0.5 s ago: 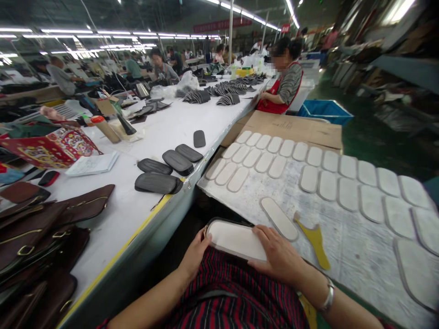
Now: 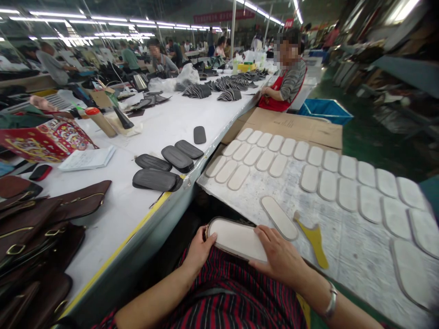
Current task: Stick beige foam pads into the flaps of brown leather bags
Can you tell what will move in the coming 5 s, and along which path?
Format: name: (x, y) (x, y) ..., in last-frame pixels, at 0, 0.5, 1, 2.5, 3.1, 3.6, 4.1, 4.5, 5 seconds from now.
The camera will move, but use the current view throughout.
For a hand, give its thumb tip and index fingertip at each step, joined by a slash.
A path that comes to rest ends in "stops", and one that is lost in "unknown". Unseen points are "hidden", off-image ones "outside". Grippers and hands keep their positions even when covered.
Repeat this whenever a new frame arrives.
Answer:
left hand: (216, 233)/(212, 227) (232, 262)/(232, 235) (251, 276)/(267, 246) (252, 273)/(268, 251) (255, 275)/(268, 246) (258, 293)/(265, 250) (208, 224)/(208, 229) (212, 225)/(210, 221) (254, 242)/(261, 234)
right hand: (253, 260)/(252, 231) (251, 262)/(250, 232) (311, 227)/(306, 209) (283, 253)/(281, 255) (279, 248)/(277, 250) (272, 250)/(276, 252) (273, 249)/(275, 254) (272, 248)/(274, 239) (267, 255)/(261, 233)

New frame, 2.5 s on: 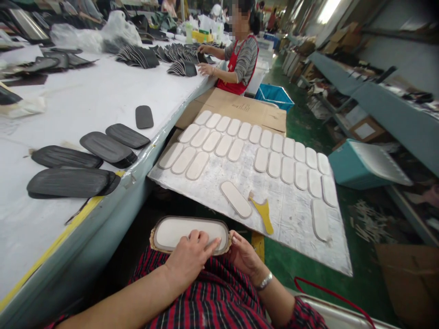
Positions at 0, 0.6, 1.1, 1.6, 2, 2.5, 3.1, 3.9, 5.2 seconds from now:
brown leather bag: (191, 239) (192, 237) (188, 244) (190, 242) (191, 239) (196, 246) (189, 243) (190, 241) (198, 245)
left hand: (205, 266)/(220, 239) (208, 267)/(221, 235) (207, 288)/(214, 242) (152, 229)/(155, 233) (158, 229)/(157, 223) (207, 234)/(214, 224) (162, 230)/(174, 219) (196, 281)/(202, 252) (191, 246)/(197, 229)
right hand: (233, 239)/(232, 240) (230, 235)/(229, 236) (223, 239)/(228, 239) (224, 237)/(227, 240) (224, 236)/(227, 225) (218, 246)/(213, 224) (185, 217)/(179, 220) (216, 266)/(212, 247) (217, 249)/(216, 236)

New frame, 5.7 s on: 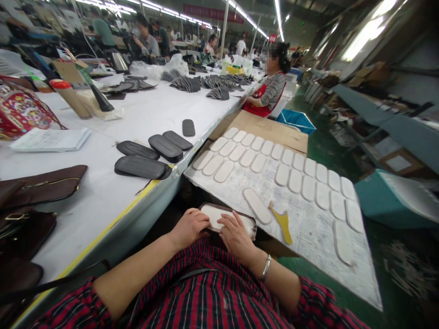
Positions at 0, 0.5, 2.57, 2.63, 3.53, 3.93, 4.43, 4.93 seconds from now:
yellow forked scraper tool: (282, 222) (282, 222) hidden hidden (256, 234) (251, 232) (248, 241) (251, 243)
left hand: (210, 235)/(212, 229) (212, 221)/(210, 225) (207, 221)/(192, 202) (210, 224)/(197, 201) (244, 247)/(246, 213) (242, 245)/(247, 209) (243, 245)/(248, 215) (244, 246)/(246, 211)
right hand: (222, 234)/(219, 236) (223, 229)/(227, 212) unknown

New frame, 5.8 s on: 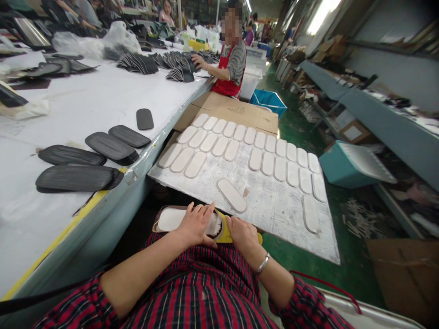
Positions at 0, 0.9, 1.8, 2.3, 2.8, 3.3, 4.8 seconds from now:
beige oval foam pad: (189, 222) (189, 220) (192, 228) (194, 228) (194, 224) (198, 229) (189, 224)
yellow forked scraper tool: (226, 230) (227, 226) (233, 205) (221, 204) (187, 208) (177, 210) (148, 260)
brown leather bag: (189, 227) (189, 224) (192, 232) (194, 233) (193, 230) (197, 235) (187, 229)
left hand: (218, 246)/(216, 203) (218, 243)/(216, 204) (215, 247)/(217, 205) (218, 247)/(216, 209) (141, 212)/(154, 205) (147, 212)/(170, 213) (138, 206)/(167, 205)
right hand: (228, 218)/(231, 227) (230, 216)/(232, 224) (230, 197)/(234, 201) (215, 195)/(222, 201) (174, 200)/(187, 203) (163, 207)/(175, 205) (144, 251)/(152, 255)

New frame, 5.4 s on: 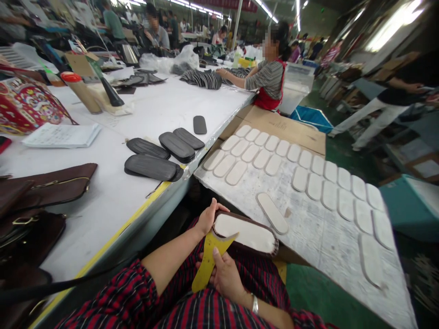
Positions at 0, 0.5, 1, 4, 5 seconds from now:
yellow forked scraper tool: (211, 253) (211, 257) (230, 256) (322, 245) (322, 245)
brown oval leather piece: hidden hidden hidden (220, 213) (250, 234)
left hand: (215, 200)/(229, 210) (238, 217)/(231, 216) (211, 219)/(218, 212) (188, 200)/(189, 187) (219, 218)/(212, 226)
right hand: (215, 247)/(209, 250) (220, 252)/(214, 254) (238, 265)/(229, 267) unknown

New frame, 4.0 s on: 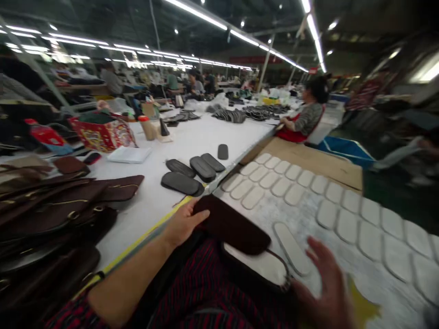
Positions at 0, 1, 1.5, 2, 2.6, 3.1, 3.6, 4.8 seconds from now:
brown oval leather piece: (231, 225) (259, 258) (259, 257) (262, 258) (258, 256) (258, 256) (257, 254) (258, 252)
left hand: (208, 209)/(209, 200) (231, 235)/(224, 242) (230, 233)/(224, 241) (229, 237)/(223, 250) (228, 237)/(223, 247) (228, 237)/(222, 246) (230, 238)/(223, 247) (252, 266)/(256, 260)

